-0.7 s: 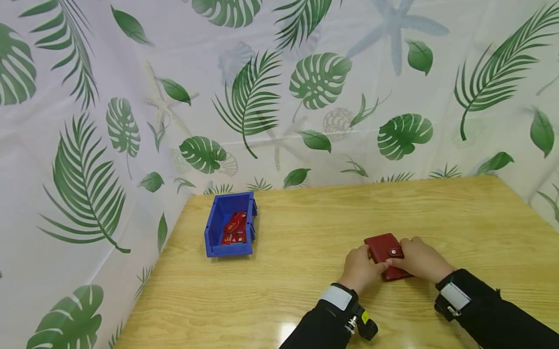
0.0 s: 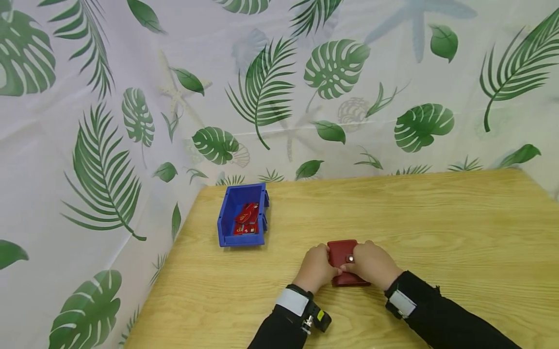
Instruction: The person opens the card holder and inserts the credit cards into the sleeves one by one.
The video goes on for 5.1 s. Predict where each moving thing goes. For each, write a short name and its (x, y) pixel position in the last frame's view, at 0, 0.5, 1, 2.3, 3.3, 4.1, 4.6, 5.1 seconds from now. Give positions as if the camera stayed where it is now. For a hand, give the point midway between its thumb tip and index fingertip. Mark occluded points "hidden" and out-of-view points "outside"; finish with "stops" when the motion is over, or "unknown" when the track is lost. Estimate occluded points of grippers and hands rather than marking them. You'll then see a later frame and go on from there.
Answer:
red card holder: (348, 263) (336, 263) (335, 264) (339, 264) (341, 265) (343, 265) (341, 259) (342, 250)
left hand: (340, 254) (329, 255) (328, 255) (331, 256) (335, 253) (356, 253) (353, 245) (348, 233)
right hand: (352, 261) (342, 261) (340, 254) (357, 256) (370, 261) (368, 260) (367, 253) (367, 244)

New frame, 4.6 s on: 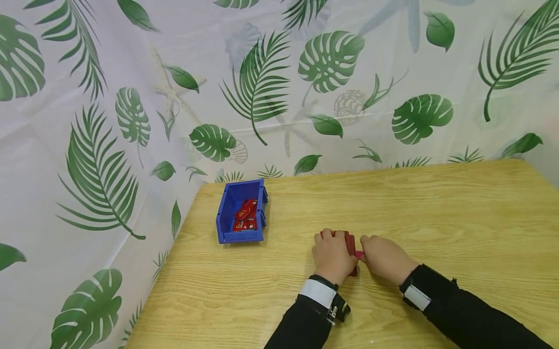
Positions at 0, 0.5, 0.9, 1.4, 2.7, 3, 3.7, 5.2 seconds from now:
red card holder: (340, 254) (340, 244) (332, 242) (327, 245) (325, 241) stops
left hand: (351, 240) (346, 228) (309, 224) (299, 243) (345, 231) (344, 229) (335, 225) (325, 224)

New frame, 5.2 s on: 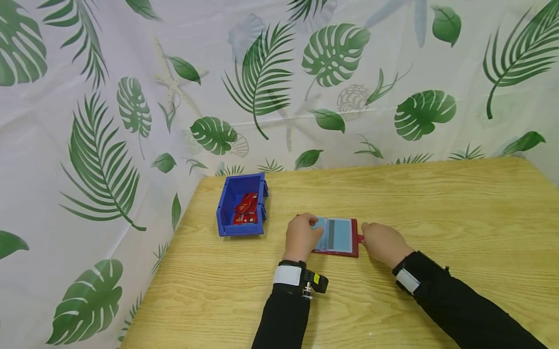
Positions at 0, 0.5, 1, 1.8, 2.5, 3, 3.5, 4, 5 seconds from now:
left hand: (326, 220) (344, 225) (352, 232) (349, 231) (349, 228) (342, 221) (314, 227) (308, 226) (260, 198)

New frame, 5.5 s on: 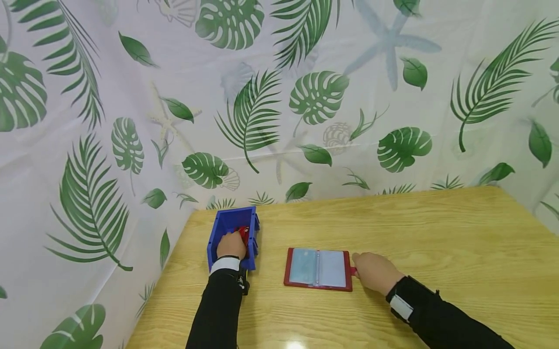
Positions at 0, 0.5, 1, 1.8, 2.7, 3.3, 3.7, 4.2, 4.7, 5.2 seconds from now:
red credit card: (242, 234) (243, 233) (243, 231) (256, 212) (305, 251) (306, 253) (309, 255) (317, 262) (319, 264) (325, 264)
left hand: (253, 236) (254, 237) (255, 235) (262, 215) (309, 251) (310, 254) (313, 256) (313, 250) (317, 253) (325, 254)
right hand: (357, 262) (358, 263) (358, 262) (355, 257) (339, 263) stops

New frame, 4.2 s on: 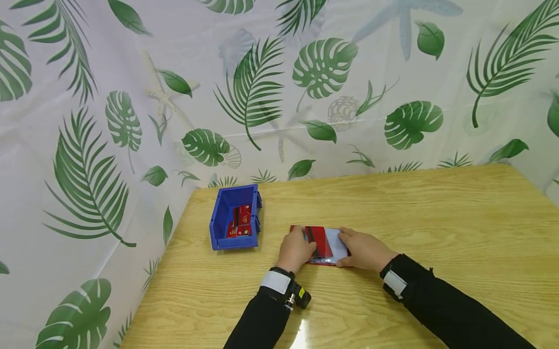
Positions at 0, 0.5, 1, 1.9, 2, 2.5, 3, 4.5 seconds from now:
red card holder: (322, 245) (322, 245) (321, 245) (322, 245) (321, 245) (322, 245) (335, 246) (344, 246)
red credit card: (319, 242) (321, 244) (327, 244) (336, 244) (335, 244) (336, 246) (349, 244) (335, 235)
left hand: (316, 230) (319, 233) (327, 234) (338, 242) (338, 242) (334, 240) (324, 250) (330, 249)
right hand: (341, 243) (341, 243) (341, 241) (341, 239) (341, 239) (341, 240) (351, 238) (335, 229)

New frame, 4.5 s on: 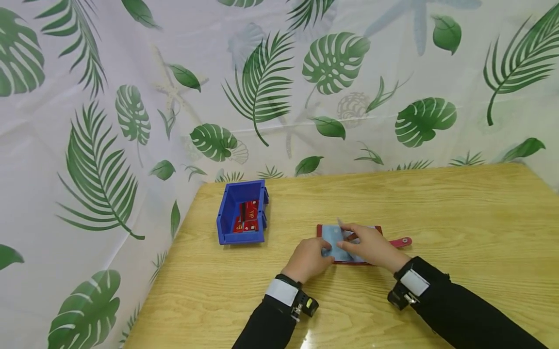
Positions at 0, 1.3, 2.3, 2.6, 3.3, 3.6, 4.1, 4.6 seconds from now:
red credit card: (245, 226) (245, 226) (253, 214) (253, 214) (253, 218) (254, 215) (245, 206) (282, 199)
left hand: (337, 247) (303, 207) (267, 212) (266, 216) (268, 218) (268, 217) (249, 213) (283, 205)
right hand: (342, 227) (341, 251) (344, 250) (344, 251) (344, 251) (344, 252) (345, 251) (342, 246)

